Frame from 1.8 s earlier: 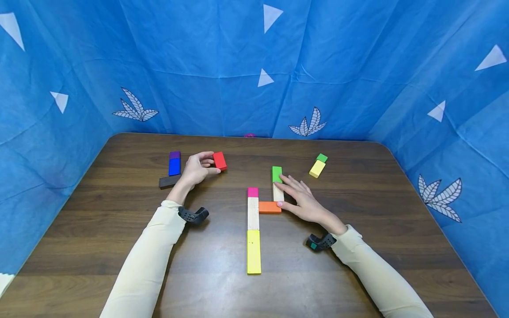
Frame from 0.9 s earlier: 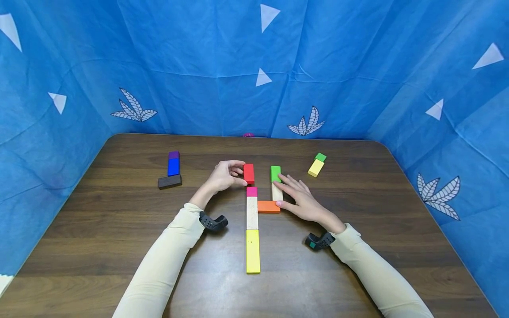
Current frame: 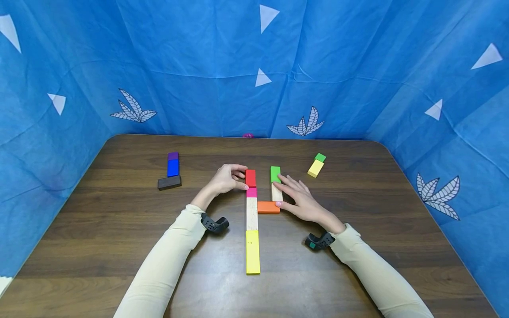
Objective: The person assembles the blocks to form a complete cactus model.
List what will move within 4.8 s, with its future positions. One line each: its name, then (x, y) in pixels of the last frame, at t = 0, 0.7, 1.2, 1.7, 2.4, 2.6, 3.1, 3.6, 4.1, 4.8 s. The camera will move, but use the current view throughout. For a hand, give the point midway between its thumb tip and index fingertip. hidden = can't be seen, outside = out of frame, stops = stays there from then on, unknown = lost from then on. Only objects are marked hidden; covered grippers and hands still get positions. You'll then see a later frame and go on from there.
short pale yellow block: (315, 168) (315, 168) (315, 168) (315, 168) (315, 168) (315, 168) (315, 168) (315, 167) (316, 167) (304, 158)
left hand: (247, 179) (247, 179) (248, 174) (253, 208) (254, 224) unknown

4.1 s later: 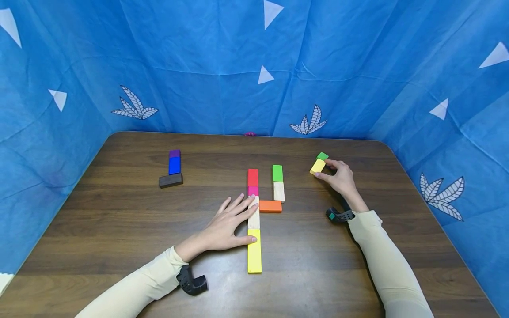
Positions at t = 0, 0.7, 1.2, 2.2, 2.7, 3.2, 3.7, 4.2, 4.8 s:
short pale yellow block: (318, 166) (307, 157) (269, 150) (254, 161) stops
right hand: (322, 167) (311, 156) (271, 148) (255, 161) (255, 161) (254, 161) (254, 159) (281, 147) (325, 150)

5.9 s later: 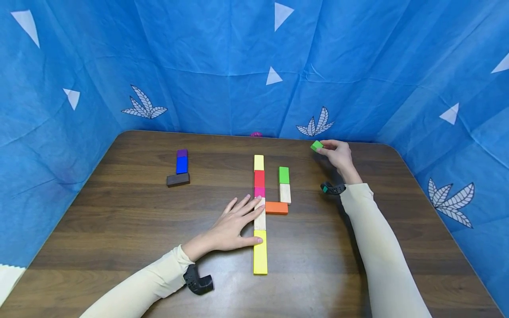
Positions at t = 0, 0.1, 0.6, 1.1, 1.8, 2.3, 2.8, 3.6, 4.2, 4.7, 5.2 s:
small green square block: (317, 146) (308, 142) (273, 137) (260, 144) (258, 150) stops
right hand: (320, 144) (312, 140) (276, 135) (261, 143) (259, 149) (260, 150) (261, 149) (288, 174) (283, 193) unknown

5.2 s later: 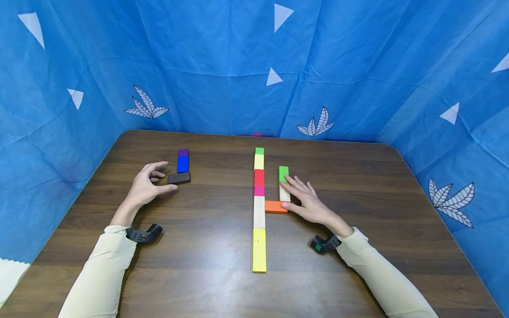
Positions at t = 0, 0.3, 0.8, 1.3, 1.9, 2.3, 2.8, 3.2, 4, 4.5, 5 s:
dark brown block: (179, 178) (179, 178) (178, 177) (177, 179) (196, 171) (226, 171) (240, 179) stops
left hand: (169, 175) (170, 177) (169, 178) (168, 179) (188, 173) (218, 172) (234, 178) (237, 180) (236, 175) (203, 150) (177, 158)

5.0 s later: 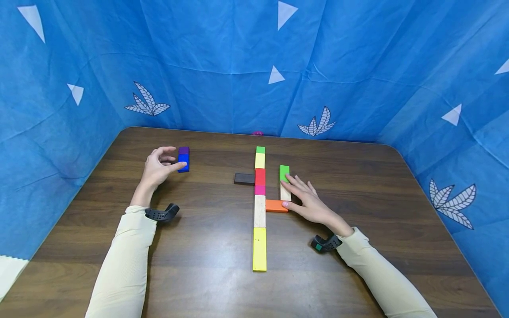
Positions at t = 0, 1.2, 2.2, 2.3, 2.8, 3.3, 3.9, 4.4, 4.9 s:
blue block: (184, 162) (187, 164) (200, 157) (207, 155) (233, 157) (236, 163) stops
left hand: (177, 155) (181, 163) (195, 156) (202, 154) (227, 155) (231, 162) (232, 165) (233, 166) (228, 159)

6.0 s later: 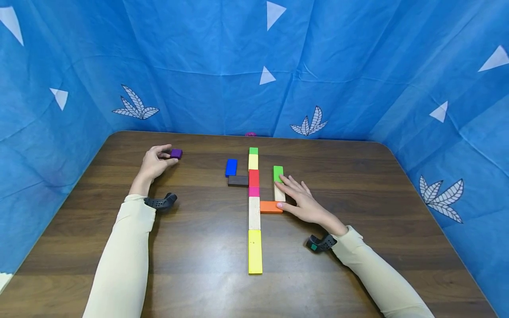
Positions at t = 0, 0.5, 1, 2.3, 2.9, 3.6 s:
small purple square block: (177, 154) (177, 154) (179, 155) (227, 153) (231, 155) hidden
left hand: (171, 152) (170, 153) (171, 153) (222, 151) (224, 154) unknown

